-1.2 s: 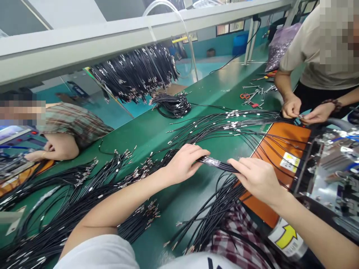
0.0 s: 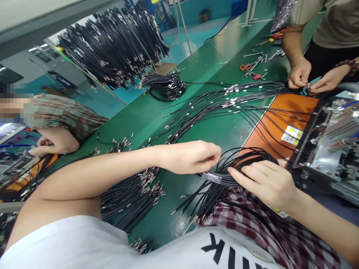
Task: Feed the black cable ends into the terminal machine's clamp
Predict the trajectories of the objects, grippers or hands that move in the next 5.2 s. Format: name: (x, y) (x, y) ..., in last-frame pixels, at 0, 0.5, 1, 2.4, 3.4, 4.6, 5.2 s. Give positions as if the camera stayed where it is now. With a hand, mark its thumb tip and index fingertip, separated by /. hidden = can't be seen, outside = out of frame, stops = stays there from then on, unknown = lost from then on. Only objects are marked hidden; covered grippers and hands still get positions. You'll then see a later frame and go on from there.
bundle of black cables: (219, 179) (219, 186) (224, 186) (231, 137) (224, 151) (226, 150) (230, 151)
left hand: (214, 164)/(212, 169) (216, 183)/(218, 186) (221, 175)/(219, 182) (215, 139)/(215, 133) (213, 148)/(215, 150) (211, 143)/(216, 140) (228, 147)/(224, 144)
right hand: (246, 176)/(231, 171) (243, 185)/(231, 179) (250, 183)/(234, 178) (240, 134)/(249, 144) (235, 153)/(232, 157) (237, 153)/(228, 147) (243, 157)/(231, 151)

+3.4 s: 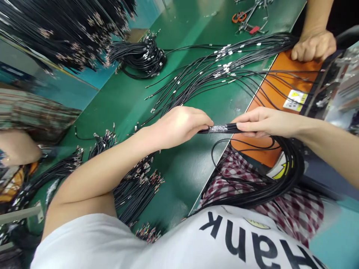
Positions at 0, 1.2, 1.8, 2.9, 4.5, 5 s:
bundle of black cables: (223, 129) (226, 126) (231, 128) (237, 121) hidden (216, 82)
left hand: (209, 126)/(212, 129) (206, 120)/(212, 116) (227, 123)/(222, 120) (224, 139)/(229, 141) unknown
right hand: (237, 129)/(234, 135) (241, 129)/(228, 123) (251, 133)/(232, 128) (245, 125)/(231, 122) unknown

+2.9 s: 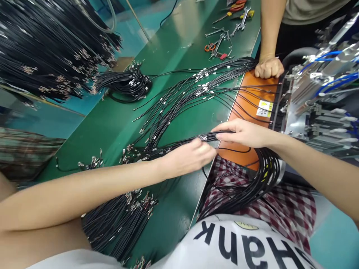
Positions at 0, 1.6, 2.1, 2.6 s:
bundle of black cables: (212, 137) hidden (185, 111) (179, 67)

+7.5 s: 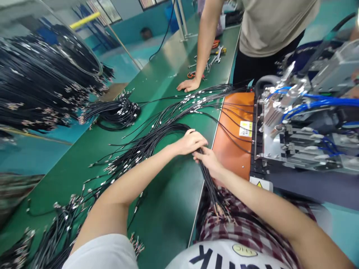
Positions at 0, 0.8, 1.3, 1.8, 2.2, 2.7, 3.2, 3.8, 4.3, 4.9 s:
bundle of black cables: (177, 128) (184, 131) (180, 132) (180, 132) (184, 132) (184, 135) (181, 136) (184, 136) (187, 133) (187, 133)
single black cable: hidden hidden hidden hidden hidden hidden hidden hidden (264, 181) (272, 178)
left hand: (205, 140)/(204, 143) (219, 170)/(216, 164) (198, 167)/(201, 159) (146, 145)/(153, 139) (192, 158)/(201, 143) (213, 175)/(217, 166) (164, 187)/(161, 192) (226, 204)/(231, 202) (263, 183)/(264, 180) (273, 181)/(274, 180)
right hand: (190, 154)/(192, 153) (221, 201)/(216, 198) (244, 236)/(236, 221) (235, 251)/(218, 238) (223, 195)/(222, 175) (242, 212)/(230, 194) (240, 220)/(232, 198) (236, 224)/(230, 194) (272, 186)/(267, 185) (287, 176)/(283, 183)

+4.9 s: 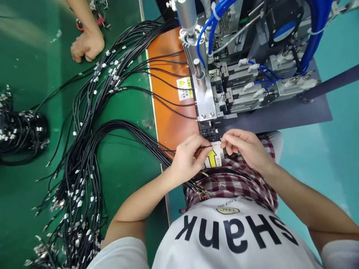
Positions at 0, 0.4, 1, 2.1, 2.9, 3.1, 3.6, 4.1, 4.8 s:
single black cable: (210, 146) (210, 145) (207, 145) (208, 144) (209, 146) (210, 146) (170, 145) (171, 141) (170, 140)
left hand: (210, 149)/(210, 148) (212, 148)/(212, 147) (213, 149)/(213, 145) (217, 145)/(212, 146) (218, 148)/(214, 148) (219, 147)/(215, 147) (204, 138)/(209, 136) (201, 134)/(209, 132) (202, 135)/(210, 131)
right hand: (223, 137)/(222, 145) (219, 143)/(220, 146) (215, 147)/(217, 146) (220, 145)/(216, 143) (218, 144)/(219, 147) (218, 144)/(219, 147) (221, 131)/(223, 134) (218, 129)/(220, 132) (218, 129)/(220, 132)

